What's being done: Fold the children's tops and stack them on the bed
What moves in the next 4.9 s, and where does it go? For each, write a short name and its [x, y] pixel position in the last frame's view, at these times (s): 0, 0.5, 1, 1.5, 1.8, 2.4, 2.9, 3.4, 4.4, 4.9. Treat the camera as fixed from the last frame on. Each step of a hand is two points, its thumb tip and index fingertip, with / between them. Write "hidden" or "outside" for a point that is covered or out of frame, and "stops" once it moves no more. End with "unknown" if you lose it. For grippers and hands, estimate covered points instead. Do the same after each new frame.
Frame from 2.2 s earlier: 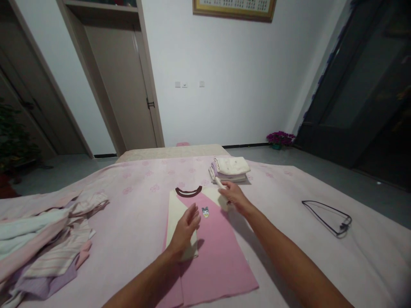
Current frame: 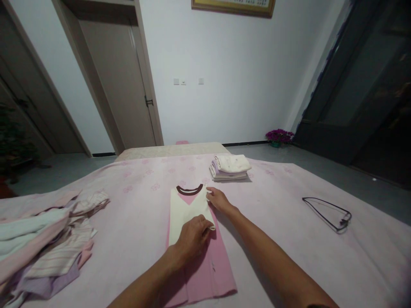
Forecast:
left hand: [208, 231]/[212, 233] [209, 242]/[215, 243] [208, 255]/[214, 253] [219, 294]/[218, 299] [209, 290]/[206, 296] [204, 268]/[204, 267] [197, 267]/[202, 265] [186, 264]/[189, 266] [192, 232]/[196, 212] [196, 231]/[196, 211]
right hand: [208, 196]/[206, 189] [207, 198]/[206, 195] [210, 201]/[206, 193] [211, 231]/[204, 232] [216, 236]/[207, 233] [221, 248]/[217, 251] [222, 255]/[214, 255] [216, 262]/[213, 262] [216, 246]/[210, 241] [217, 227]/[208, 225]

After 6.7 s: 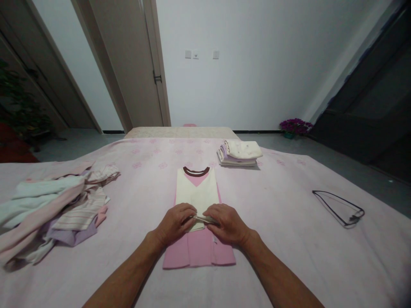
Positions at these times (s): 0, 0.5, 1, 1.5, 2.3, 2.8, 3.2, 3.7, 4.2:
left hand: [196, 219]/[198, 220] [194, 217]/[196, 218] [197, 223]/[199, 220] [198, 222]/[200, 221] [196, 224]/[198, 228] [196, 227]/[199, 226] [199, 212]/[201, 215] [203, 200]/[205, 193] [203, 200]/[204, 187]
right hand: [208, 224]/[205, 219] [208, 222]/[205, 220] [208, 221]/[209, 221] [208, 221]/[210, 222] [209, 224]/[211, 226] [213, 226]/[208, 226] [214, 227]/[208, 230] [213, 227]/[209, 230] [210, 194]/[204, 185]

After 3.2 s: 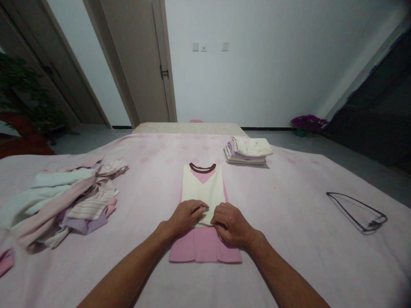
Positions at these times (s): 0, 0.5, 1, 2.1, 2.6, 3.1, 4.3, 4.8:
left hand: [206, 209]/[207, 212] [209, 197]/[211, 190] [210, 197]/[211, 184] [203, 192]/[207, 186] [204, 192]/[207, 185] [204, 194]/[208, 186] [186, 231]/[197, 219] [179, 230]/[187, 227]
right hand: [220, 225]/[215, 227] [219, 224]/[215, 227] [217, 191]/[211, 182] [214, 185]/[215, 176] [214, 185]/[214, 176] [216, 185]/[215, 177] [227, 217]/[218, 207] [230, 232]/[222, 228]

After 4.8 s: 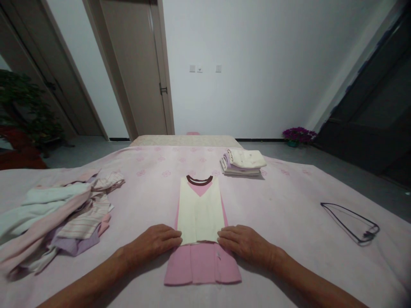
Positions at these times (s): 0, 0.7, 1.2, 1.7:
pink and cream children's top: [201, 224] [201, 223] [201, 204] [201, 203]
left hand: [175, 247]/[184, 243] [178, 242]/[185, 240] [185, 210]/[187, 215] [186, 200]/[187, 201]
right hand: [228, 247]/[219, 244] [228, 245]/[219, 240] [224, 210]/[220, 215] [220, 199]/[216, 197]

